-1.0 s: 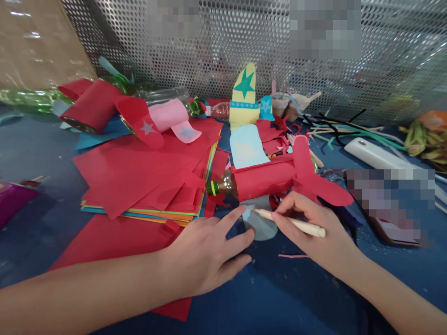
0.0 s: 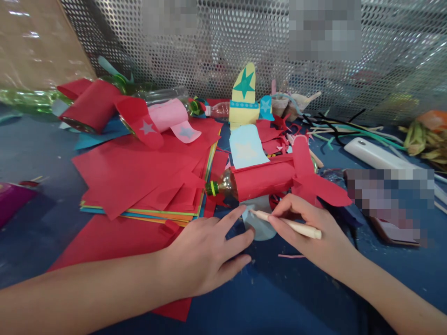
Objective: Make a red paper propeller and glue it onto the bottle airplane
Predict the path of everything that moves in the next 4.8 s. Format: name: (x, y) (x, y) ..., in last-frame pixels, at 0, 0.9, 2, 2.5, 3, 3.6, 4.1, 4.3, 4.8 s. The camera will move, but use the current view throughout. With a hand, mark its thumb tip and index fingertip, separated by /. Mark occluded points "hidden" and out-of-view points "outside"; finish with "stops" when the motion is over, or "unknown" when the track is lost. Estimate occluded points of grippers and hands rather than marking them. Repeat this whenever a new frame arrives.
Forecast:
cream marker pen: (286, 223) (287, 224) (292, 225) (291, 225) (289, 223) (288, 222) (290, 223) (305, 224) (300, 221)
right hand: (272, 217)/(281, 225) (271, 219)/(278, 226) (275, 217)/(286, 226) (276, 217)/(286, 227) (275, 215)/(284, 224) (273, 216)/(283, 226) (272, 216)/(283, 225) (289, 208)/(296, 223) (283, 211)/(291, 222)

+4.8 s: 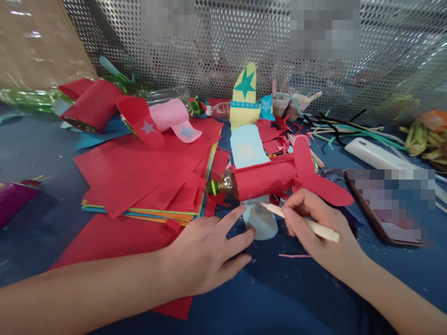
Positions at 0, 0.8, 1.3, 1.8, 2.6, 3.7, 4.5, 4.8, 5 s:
cream marker pen: (300, 221) (289, 222) (289, 221) (289, 221) (290, 221) stops
right hand: (284, 210)/(292, 221) (277, 217)/(282, 220) (277, 216)/(281, 220) (277, 217)/(282, 221) (277, 215)/(282, 220) (281, 217)/(286, 222) stops

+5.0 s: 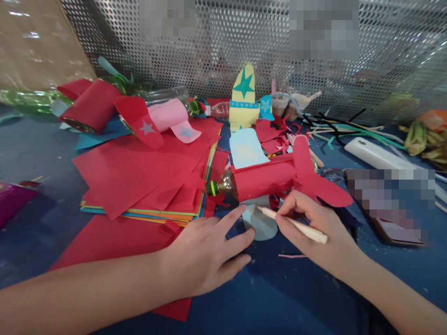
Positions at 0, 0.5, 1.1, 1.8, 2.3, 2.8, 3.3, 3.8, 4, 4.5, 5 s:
cream marker pen: (293, 223) (293, 222) (289, 222) (290, 222) (291, 223) (291, 222) (306, 223) (299, 228) (296, 228) stops
right hand: (280, 219)/(285, 224) (282, 218)/(287, 224) (277, 218)/(283, 221) (280, 217)/(283, 221) (278, 218)/(283, 222) (279, 219)/(285, 224) (287, 211)/(291, 221) (280, 219)/(289, 227) (277, 220)/(287, 229) stops

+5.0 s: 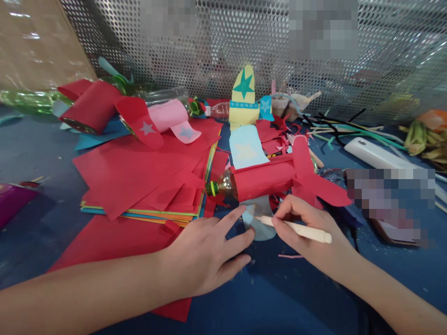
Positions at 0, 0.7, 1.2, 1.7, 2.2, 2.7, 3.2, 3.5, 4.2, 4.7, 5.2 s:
right hand: (275, 220)/(285, 228) (278, 219)/(288, 229) (278, 220)/(287, 229) (277, 220)/(286, 228) (275, 220)/(285, 229) (279, 216)/(288, 227) (277, 215)/(283, 219) stops

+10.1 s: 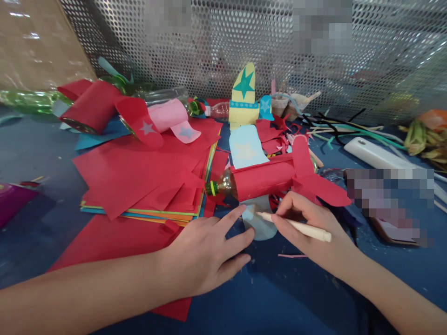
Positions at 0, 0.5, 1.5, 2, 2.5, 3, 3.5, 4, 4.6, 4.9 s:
right hand: (273, 217)/(284, 225) (274, 216)/(284, 223) (271, 220)/(280, 225) (282, 210)/(289, 217) (275, 215)/(288, 224) (274, 215)/(287, 224) (275, 215)/(286, 223) (275, 214)/(288, 224) stops

